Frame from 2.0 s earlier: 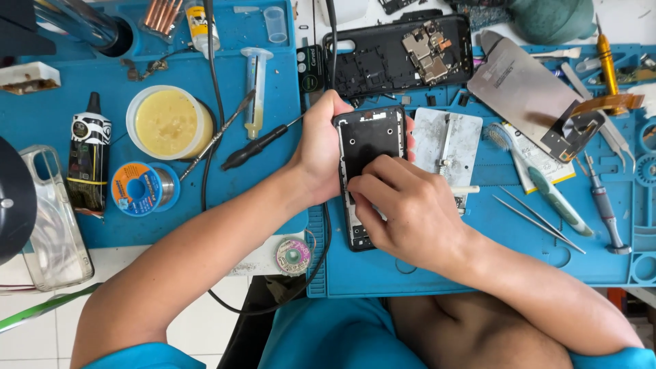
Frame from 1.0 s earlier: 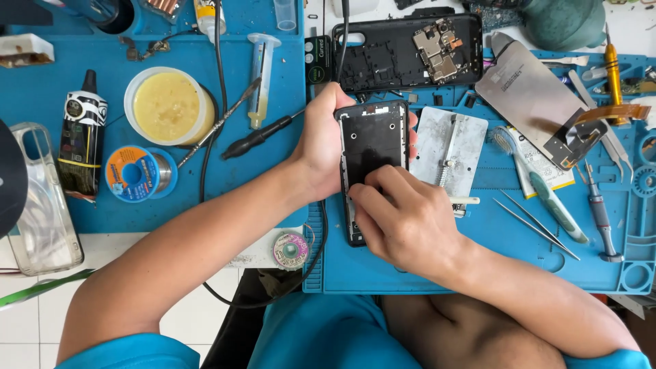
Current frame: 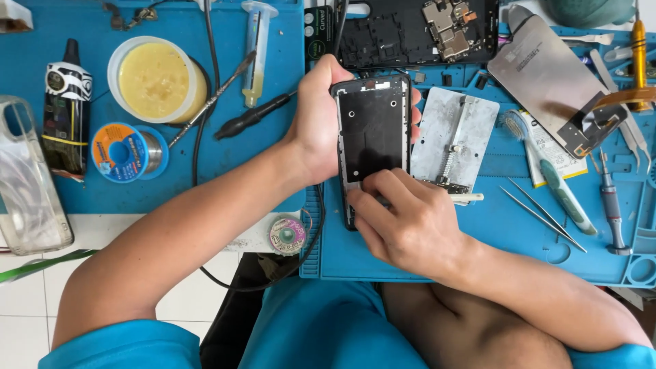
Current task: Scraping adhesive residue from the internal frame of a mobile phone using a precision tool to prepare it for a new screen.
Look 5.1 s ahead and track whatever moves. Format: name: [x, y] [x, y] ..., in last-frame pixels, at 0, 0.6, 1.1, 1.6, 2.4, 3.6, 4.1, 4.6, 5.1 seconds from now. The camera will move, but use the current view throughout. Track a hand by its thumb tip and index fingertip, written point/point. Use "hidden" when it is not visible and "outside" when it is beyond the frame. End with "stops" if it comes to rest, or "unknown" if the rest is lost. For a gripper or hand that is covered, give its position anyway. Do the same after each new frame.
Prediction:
black phone frame: [374, 149] [373, 155] [375, 159] [377, 156] [373, 129] [352, 92] [348, 79] [345, 83] [344, 84]
white-handled precision knife: [463, 197] [465, 206] [465, 207] [472, 215] [535, 199] [534, 153] stops
straight metal tweezers: [543, 215] [543, 215] [543, 215] [543, 215] hidden [509, 209] [372, 155] stops
left hand: [355, 74]/[416, 100] [354, 77]/[414, 105] [356, 80]/[415, 107] [360, 78]/[420, 108] [317, 49]/[394, 68] [328, 70]/[349, 17] [322, 88]/[336, 12] [316, 89]/[326, 16] [316, 90]/[324, 16]
right hand: [358, 198]/[356, 197] [359, 206]/[355, 203] [359, 213]/[355, 206] [364, 220]/[359, 216] [497, 162]/[512, 147] [530, 224]/[509, 191] [409, 174]/[381, 153] [393, 166]/[375, 149] [391, 166]/[379, 141]

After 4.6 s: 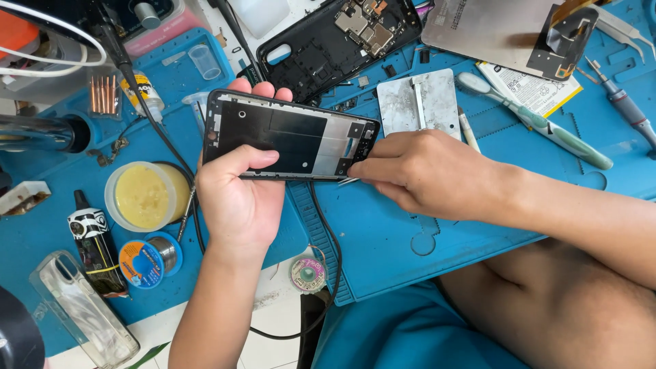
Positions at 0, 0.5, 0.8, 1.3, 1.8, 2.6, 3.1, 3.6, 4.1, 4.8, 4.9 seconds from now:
straight metal tweezers: [348, 180] [349, 182] [349, 181] [348, 180] [348, 179] [350, 182] [351, 182] [358, 169] [378, 137] [403, 154] [410, 156]
right hand: [375, 181]/[352, 173] [369, 185]/[350, 167] [375, 176]/[355, 167] [371, 178]/[351, 173] [371, 176]/[351, 174] [366, 180]/[353, 178] [365, 179]/[354, 177] [373, 168]/[362, 168] [378, 151]/[360, 143] [377, 166]/[378, 166] [387, 168]/[391, 172]

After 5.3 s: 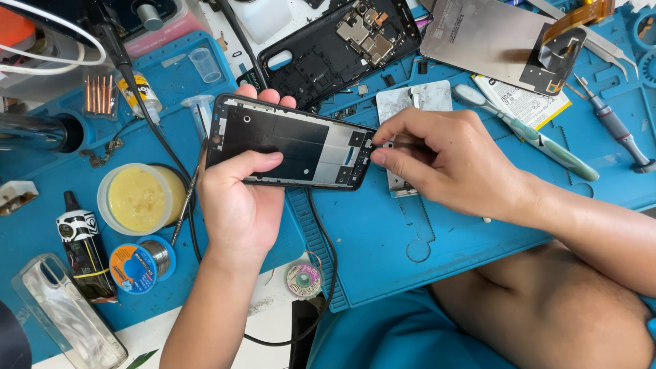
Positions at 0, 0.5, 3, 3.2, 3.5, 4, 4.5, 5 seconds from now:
black phone frame: [291, 144] [291, 143] hidden [317, 155] [300, 144] [286, 155] [291, 159] [296, 154]
straight metal tweezers: [402, 147] [409, 150] [510, 122] [509, 126] [507, 133] [504, 145] [501, 159] [501, 159]
right hand: [379, 155]/[380, 149] [382, 149]/[386, 156] [472, 150]/[468, 160] [482, 150]/[473, 156] [498, 128]/[497, 125] [465, 147]/[463, 126] [431, 173]/[384, 153] [350, 201]/[313, 184]

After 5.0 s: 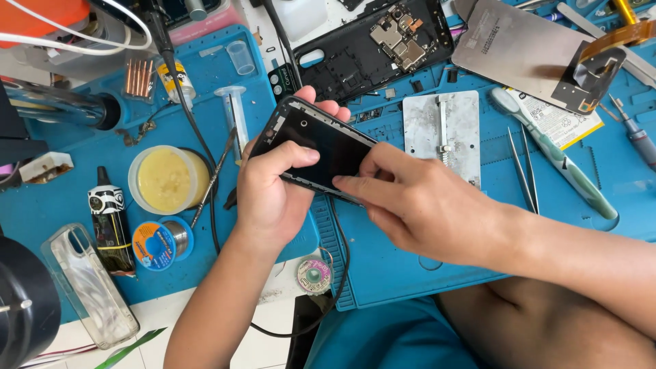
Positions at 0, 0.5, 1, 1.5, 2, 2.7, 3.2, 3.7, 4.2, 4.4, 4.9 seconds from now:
left hand: [310, 151]/[314, 93] [308, 156]/[313, 95] [309, 164]/[302, 104] [312, 168]/[299, 115] [311, 167]/[299, 115] [309, 165]/[296, 109] [313, 168]/[302, 114] [313, 169]/[301, 116] [310, 167]/[299, 116] stops
right hand: [374, 203]/[339, 183] [362, 215]/[348, 202] [360, 213]/[343, 199] [361, 210]/[335, 189] [356, 209]/[331, 188] [371, 207]/[347, 190] [356, 206]/[328, 185] [354, 208]/[327, 186] [350, 208]/[329, 186] [350, 206]/[330, 185] [359, 207]/[338, 184]

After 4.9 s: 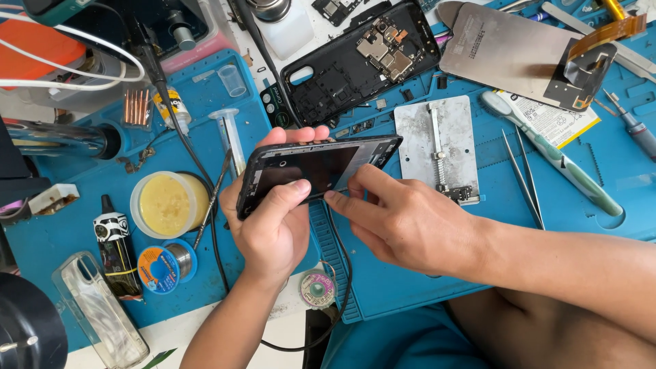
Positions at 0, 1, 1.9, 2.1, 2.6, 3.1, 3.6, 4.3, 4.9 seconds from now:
black phone frame: [315, 170] [315, 170] [311, 167] [310, 166] [309, 165] [303, 160] [326, 154] [330, 118] [305, 123]
white-handled precision knife: hidden hidden hidden hidden hidden [405, 194] [444, 154] [454, 153] [449, 158]
left hand: [298, 185]/[281, 133] [297, 187]/[281, 136] [286, 181]/[264, 125] [283, 178]/[260, 122] [282, 181]/[258, 124] [264, 167]/[236, 115] [292, 151]/[296, 108] [345, 176]/[331, 132] [330, 169]/[340, 178]
right hand: [355, 218]/[332, 197] [342, 219]/[322, 201] [371, 212]/[356, 191] [371, 210]/[359, 190] [376, 207]/[385, 202] [393, 193]/[384, 186] [400, 167]/[403, 141] [407, 158]/[415, 127] [406, 156]/[410, 132]

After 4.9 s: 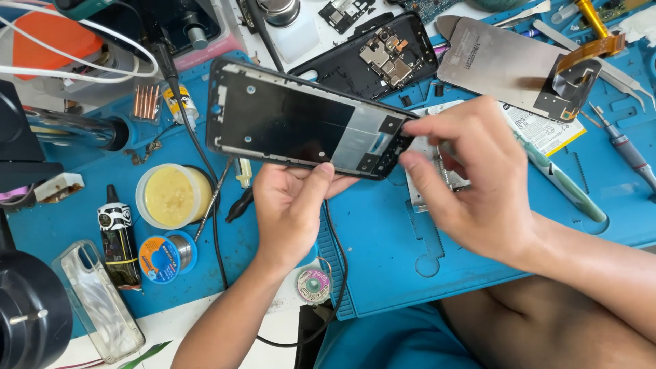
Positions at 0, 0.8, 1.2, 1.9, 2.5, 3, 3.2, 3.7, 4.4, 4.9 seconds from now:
black phone frame: [310, 120] [300, 133] [313, 139] [302, 141] [297, 146] [367, 169] [390, 202] [357, 223] [340, 215] [350, 220]
white-handled precision knife: [443, 156] [361, 199] [364, 187] [421, 159] [438, 165] [492, 122] [476, 139] [435, 179] [458, 92] [451, 123]
left hand: [331, 164]/[340, 174] [336, 169]/[348, 174] [345, 171]/[334, 213] [335, 169]/[325, 225] [334, 173]/[346, 185] [368, 201]/[378, 179] [362, 187]/[397, 157] [361, 187]/[371, 128] [344, 183]/[338, 128] [357, 195]/[349, 127]
right hand: [404, 153]/[408, 130] [354, 176]/[351, 168] [372, 175]/[366, 176] [405, 156]/[406, 162] [395, 161]/[414, 172] [441, 117]/[451, 98] [429, 134]/[421, 122] [411, 138]/[387, 105] [401, 104]/[372, 91] [392, 139]/[395, 126]

